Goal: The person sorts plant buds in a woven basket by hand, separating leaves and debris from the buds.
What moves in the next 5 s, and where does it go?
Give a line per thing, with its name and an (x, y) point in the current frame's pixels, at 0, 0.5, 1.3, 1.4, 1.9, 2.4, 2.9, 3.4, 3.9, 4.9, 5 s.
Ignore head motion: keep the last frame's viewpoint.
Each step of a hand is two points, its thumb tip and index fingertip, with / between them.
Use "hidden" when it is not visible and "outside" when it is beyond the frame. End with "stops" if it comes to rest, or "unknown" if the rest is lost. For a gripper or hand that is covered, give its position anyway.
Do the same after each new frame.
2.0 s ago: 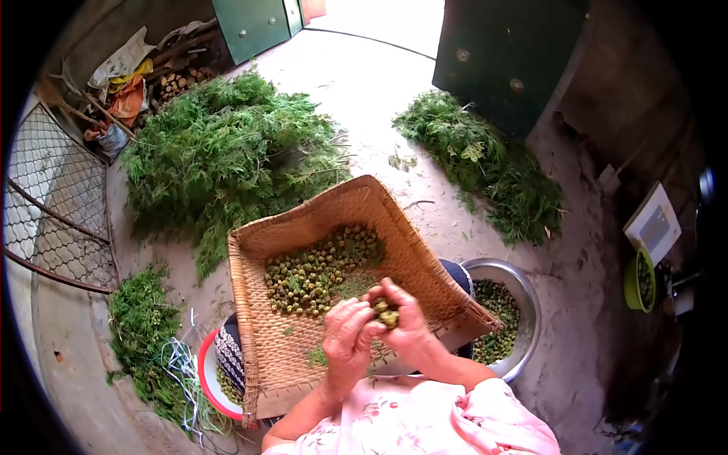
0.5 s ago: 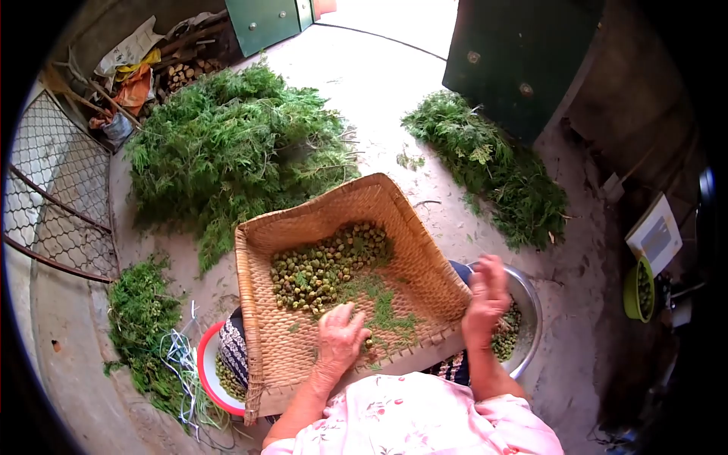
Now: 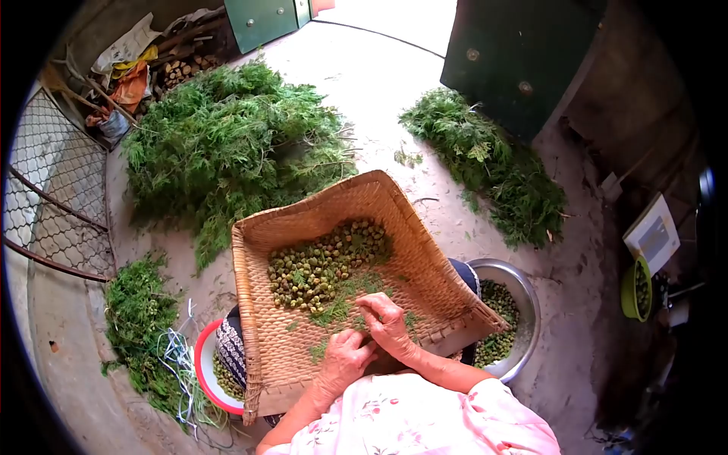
left hand: (374, 356)/(375, 343) (345, 327)/(342, 320) (339, 338)/(338, 326) (336, 336)/(337, 326) (332, 330)/(335, 321) (358, 326)/(359, 314) (334, 318)/(333, 303) (302, 311)/(301, 302) (346, 311)/(345, 296) (337, 290)/(332, 287) (339, 288)/(332, 285)
right hand: (364, 308)/(360, 301) (353, 314)/(351, 307) (367, 303)/(357, 303) (365, 305)/(356, 303) (363, 308)/(352, 307) (361, 311)/(352, 317) (380, 288)/(368, 301) (383, 276)/(374, 277) stops

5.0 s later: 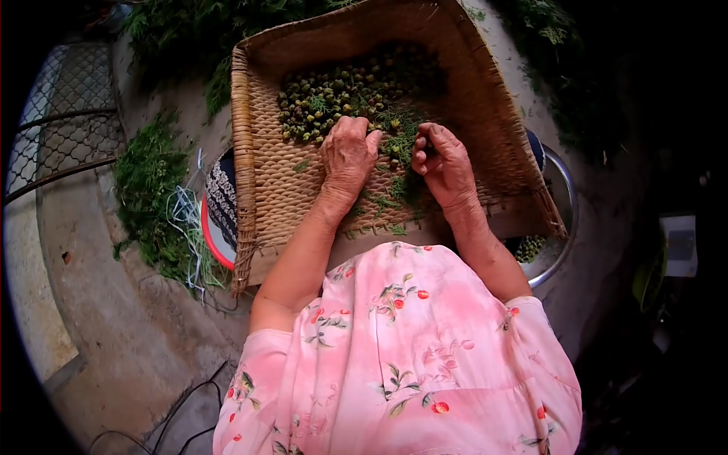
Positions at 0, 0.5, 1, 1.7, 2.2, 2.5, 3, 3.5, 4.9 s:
left hand: (373, 132)/(365, 126) (378, 128)/(374, 119) (415, 135)/(414, 119) (409, 129)/(408, 115) (384, 149)/(386, 137) (385, 139)/(386, 130) (371, 145)/(370, 134) (388, 139)/(392, 125) (390, 164)/(388, 154)
right hand: (437, 126)/(423, 127) (435, 127)/(421, 129) (450, 120)/(421, 125) (447, 121)/(422, 124) (449, 120)/(425, 126) (446, 121)/(422, 125) (451, 121)/(427, 133) (447, 122)/(419, 127) (445, 123)/(419, 133)

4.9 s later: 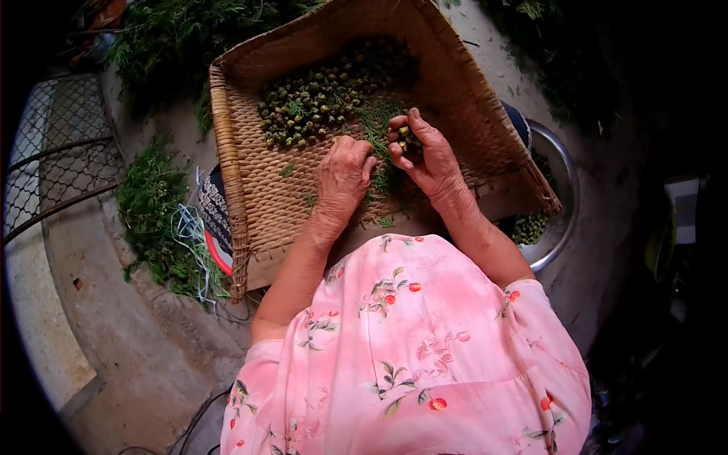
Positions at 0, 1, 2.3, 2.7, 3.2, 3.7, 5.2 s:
handful of green buds: (408, 141) (394, 143) (397, 152) (395, 152) (391, 151) (465, 155) hidden
left hand: (370, 158)/(367, 148) (346, 150)/(342, 141) (301, 142)/(298, 137) (307, 140)/(301, 137) (377, 146)/(375, 129) (362, 142)/(361, 129) (386, 184)/(386, 148)
right hand: (418, 109)/(394, 123) (403, 114)/(380, 125) (403, 117)/(382, 130) (400, 118)/(381, 132) (406, 115)/(381, 129) (473, 118)/(456, 121) (404, 122)/(403, 110)

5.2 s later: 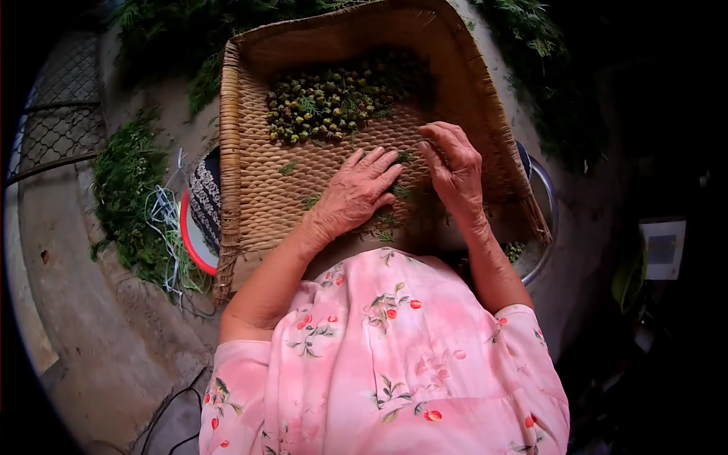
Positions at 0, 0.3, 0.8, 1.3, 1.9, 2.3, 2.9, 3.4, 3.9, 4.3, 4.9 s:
pile of green buds: (339, 99) (339, 99) (326, 100) (327, 113) (325, 114) (327, 118) (325, 114) (327, 112) (336, 115) (330, 122) (343, 123)
left hand: (391, 198)/(397, 163) (323, 159)/(317, 136) (340, 134)/(330, 114) (293, 127)/(298, 116) (303, 134)/(302, 126) (308, 134)/(309, 126) (284, 127)/(290, 122) (285, 128)/(290, 121) (270, 128)/(275, 120) (272, 127)/(275, 120) (277, 127)/(280, 119)
right hand: (426, 142)/(428, 130) (399, 81)/(405, 59) (365, 115)/(370, 96) (338, 208)/(331, 197) (330, 184)/(322, 159) (371, 191)/(358, 177) (316, 221)/(297, 188) (346, 122)/(343, 95) (315, 181)/(299, 141) (360, 147)/(365, 112) (357, 204)/(337, 188)

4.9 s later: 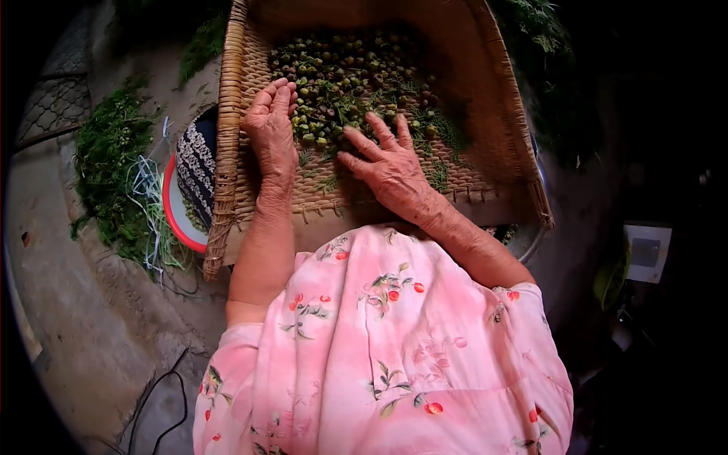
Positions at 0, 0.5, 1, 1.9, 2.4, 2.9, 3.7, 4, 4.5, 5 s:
handful of green buds: hidden hidden hidden hidden hidden hidden (456, 132) (455, 144) (466, 153) (456, 149)
left hand: (283, 87)/(287, 79) (295, 88)/(296, 77) (303, 86)/(304, 75) (351, 118)/(351, 104) (357, 121)/(358, 106) (365, 120)/(367, 106) (430, 102)/(433, 97) (450, 129)/(460, 123) (424, 99)/(423, 91) (426, 99)/(429, 90)
right hand: (364, 174)/(345, 156) (404, 195)/(394, 175) (363, 224)/(346, 215) (421, 115)/(417, 103) (440, 120)/(428, 105) (459, 107)/(455, 96) (478, 115)/(456, 110) (482, 126)/(451, 121) (486, 128)/(458, 126) (479, 127)/(448, 124)

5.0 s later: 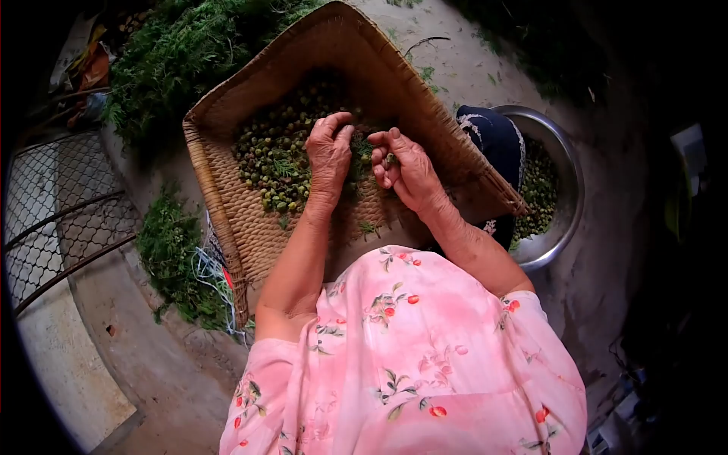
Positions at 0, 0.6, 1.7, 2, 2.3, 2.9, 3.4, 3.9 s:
handful of green buds: (389, 160) (387, 157) (380, 157) (372, 161) (389, 154) (386, 162) (383, 160) (379, 157)
left hand: (349, 128)/(348, 118) (359, 151)/(359, 134) (367, 154)/(367, 149) (359, 153)/(360, 149) (360, 169)/(359, 166) (329, 137)/(333, 130) (332, 138)/(332, 133) (362, 151)/(360, 145)
right hand: (398, 128)/(373, 140) (398, 125)/(368, 141) (390, 137)/(364, 137) (376, 148)/(363, 142) (393, 132)/(382, 133) (387, 136)/(376, 140) stops

